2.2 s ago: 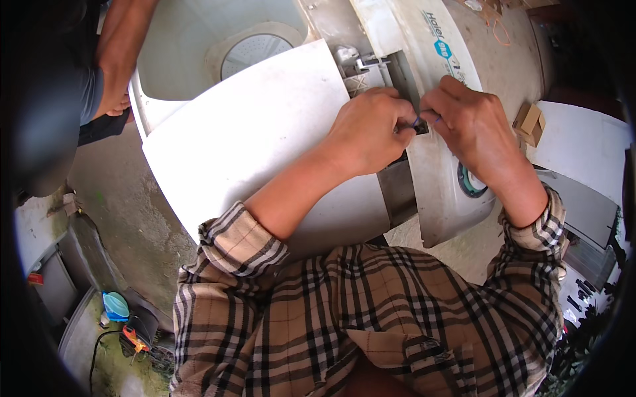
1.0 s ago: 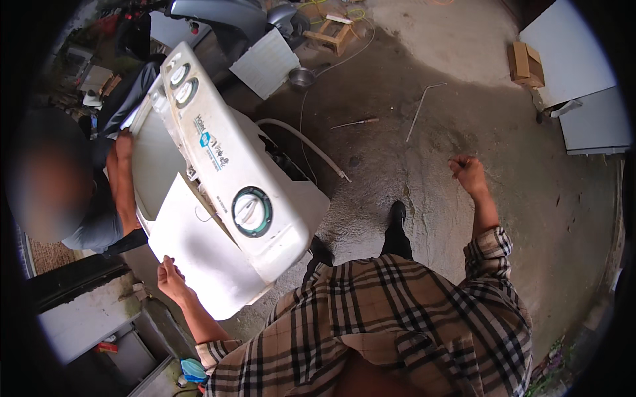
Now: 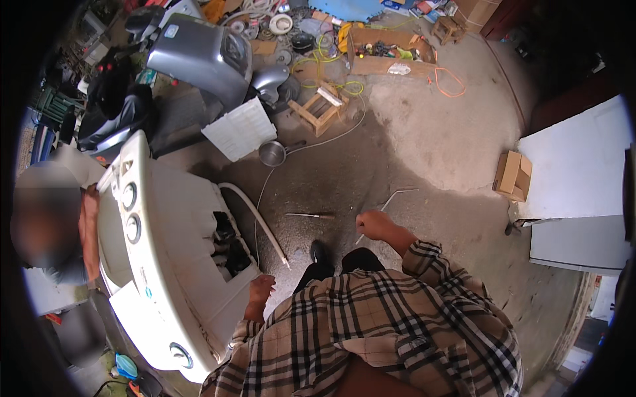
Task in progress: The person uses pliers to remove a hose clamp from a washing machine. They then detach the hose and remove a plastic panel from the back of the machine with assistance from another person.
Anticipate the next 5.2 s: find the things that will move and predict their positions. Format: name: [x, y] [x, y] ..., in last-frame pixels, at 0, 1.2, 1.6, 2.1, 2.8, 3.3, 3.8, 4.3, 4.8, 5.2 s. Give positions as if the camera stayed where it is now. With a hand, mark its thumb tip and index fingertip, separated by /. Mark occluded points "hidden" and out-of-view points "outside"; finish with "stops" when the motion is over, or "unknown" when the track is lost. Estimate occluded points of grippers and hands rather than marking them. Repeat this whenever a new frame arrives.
large metal scissors: hidden hidden hidden [315, 81] outside [157, 393] [145, 368] [191, 361] [192, 345] [182, 343]
left hand: [271, 279]/[273, 281] [348, 180]/[349, 187] [357, 168]/[359, 175] [360, 214]/[359, 218] outside/[320, 396] [190, 382]/[191, 380] [162, 315]/[158, 308] [179, 318]/[180, 317] [176, 308]/[176, 307] [180, 309]/[181, 308]
right hand: [360, 229]/[361, 227] [376, 68]/[379, 71] [391, 55]/[391, 52] [318, 87]/[320, 89] outside outside [144, 383]/[159, 377] [186, 366]/[200, 368] [182, 348]/[201, 355] [177, 348]/[188, 353]

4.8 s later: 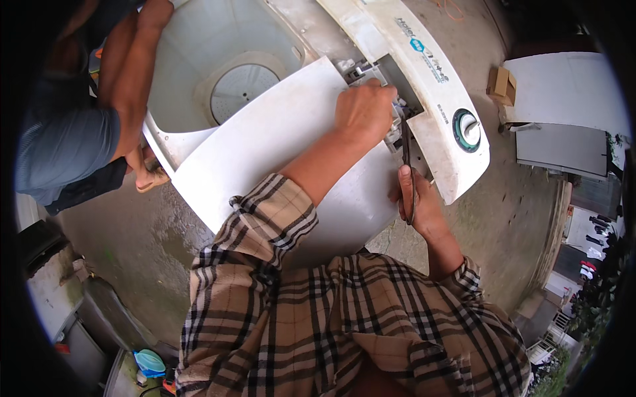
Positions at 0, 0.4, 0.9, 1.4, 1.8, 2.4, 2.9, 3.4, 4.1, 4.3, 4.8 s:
large metal scissors: [407, 159] [406, 151] [399, 142] [399, 127] [401, 122] stops
left hand: [385, 102]/[385, 101] [394, 99]/[395, 99] [397, 98]/[396, 96] [392, 98]/[393, 100] [398, 99]/[396, 100] [397, 100]/[399, 99] [398, 101]/[397, 102] stops
right hand: [403, 165]/[400, 189] [409, 155]/[393, 186] [414, 137]/[384, 166] [408, 124]/[383, 150] [402, 115]/[385, 143] [399, 118]/[382, 142] [405, 114]/[386, 140] [410, 110]/[388, 143] [411, 115]/[386, 148] stops

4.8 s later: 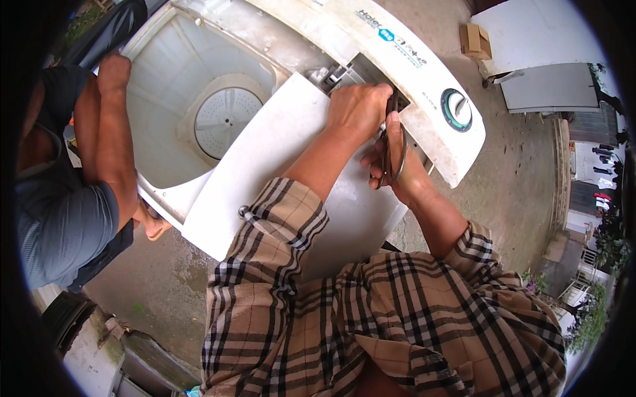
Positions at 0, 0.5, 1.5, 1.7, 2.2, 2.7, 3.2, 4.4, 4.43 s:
right hand: [397, 111]/[378, 147] [405, 106]/[382, 139] [388, 111]/[378, 161] [389, 116]/[381, 149] stops

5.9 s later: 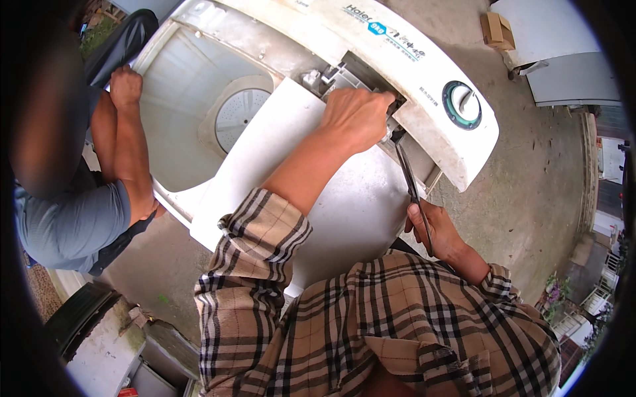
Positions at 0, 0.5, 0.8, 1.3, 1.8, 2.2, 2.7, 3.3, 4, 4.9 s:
large metal scissors: [413, 194] [415, 195] [416, 194] [420, 196] [421, 195] [419, 197] [414, 202] [413, 208] [409, 208] [409, 202]
thin curved wire: hidden hidden hidden hidden hidden hidden hidden [338, 127] [324, 141] [324, 141]
left hand: [376, 110]/[379, 107] [384, 101]/[379, 98] [390, 102]/[387, 98] [388, 99]/[387, 99] [384, 103]/[385, 103] [386, 99]/[389, 97] [385, 102]/[381, 100] [355, 168]/[346, 162] [389, 97]/[381, 98] [385, 99]/[383, 99]
right hand: [409, 204]/[415, 226] [410, 205]/[415, 227] [412, 204]/[415, 225] [419, 202]/[420, 226] [418, 204]/[420, 226] [416, 206]/[418, 226] [413, 212]/[416, 227] [407, 225]/[420, 224] [400, 223]/[413, 221] [404, 216]/[417, 219]

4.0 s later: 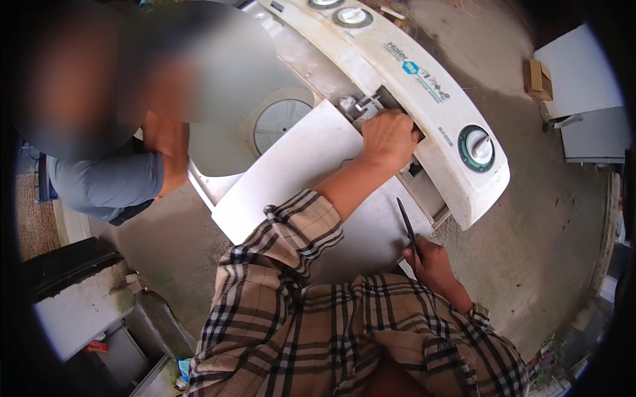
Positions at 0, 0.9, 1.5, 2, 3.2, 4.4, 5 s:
large metal scissors: [412, 238] [414, 233] [414, 236] [415, 241] [415, 241] [546, 190] [474, 91]
thin curved wire: [345, 161] [345, 161] hidden hidden hidden [366, 164] [401, 271]
left hand: [412, 132]/[404, 132] [408, 133]/[406, 133] [411, 131]/[418, 123] [415, 132]/[421, 127] [401, 139]/[410, 139] [347, 172]/[353, 164] [380, 256]/[386, 252]
right hand: [401, 251]/[414, 251] [407, 245]/[419, 251] [404, 249]/[417, 252] [403, 253]/[417, 256] [403, 252]/[419, 257] [531, 188]/[526, 199] [468, 98]/[465, 107]

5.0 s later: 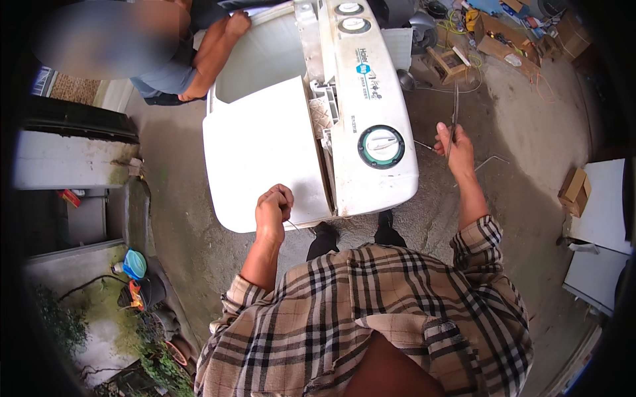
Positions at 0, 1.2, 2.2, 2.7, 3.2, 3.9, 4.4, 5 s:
large metal scissors: [454, 121] [409, 41] [403, 23] outside [394, 6] [404, 31] [389, 12] [391, 3]
white washing machine control panel with dials: [362, 81] [365, 82] [366, 80] [351, 83] [372, 79] [385, 78] [382, 76] [389, 73]
left hand: [282, 200]/[288, 200] [370, 208]/[356, 223] [368, 209]/[362, 220] [368, 209]/[361, 220] [367, 211]/[358, 222] [334, 42]/[336, 45] [327, 43]/[328, 43] [329, 39]/[331, 40]
right hand: [440, 122]/[443, 136] [382, 37]/[375, 42] [379, 16]/[367, 24] [379, 3]/[387, 0] outside [381, 18]/[369, 26] [368, 14]/[363, 19] [373, 11]/[373, 14]

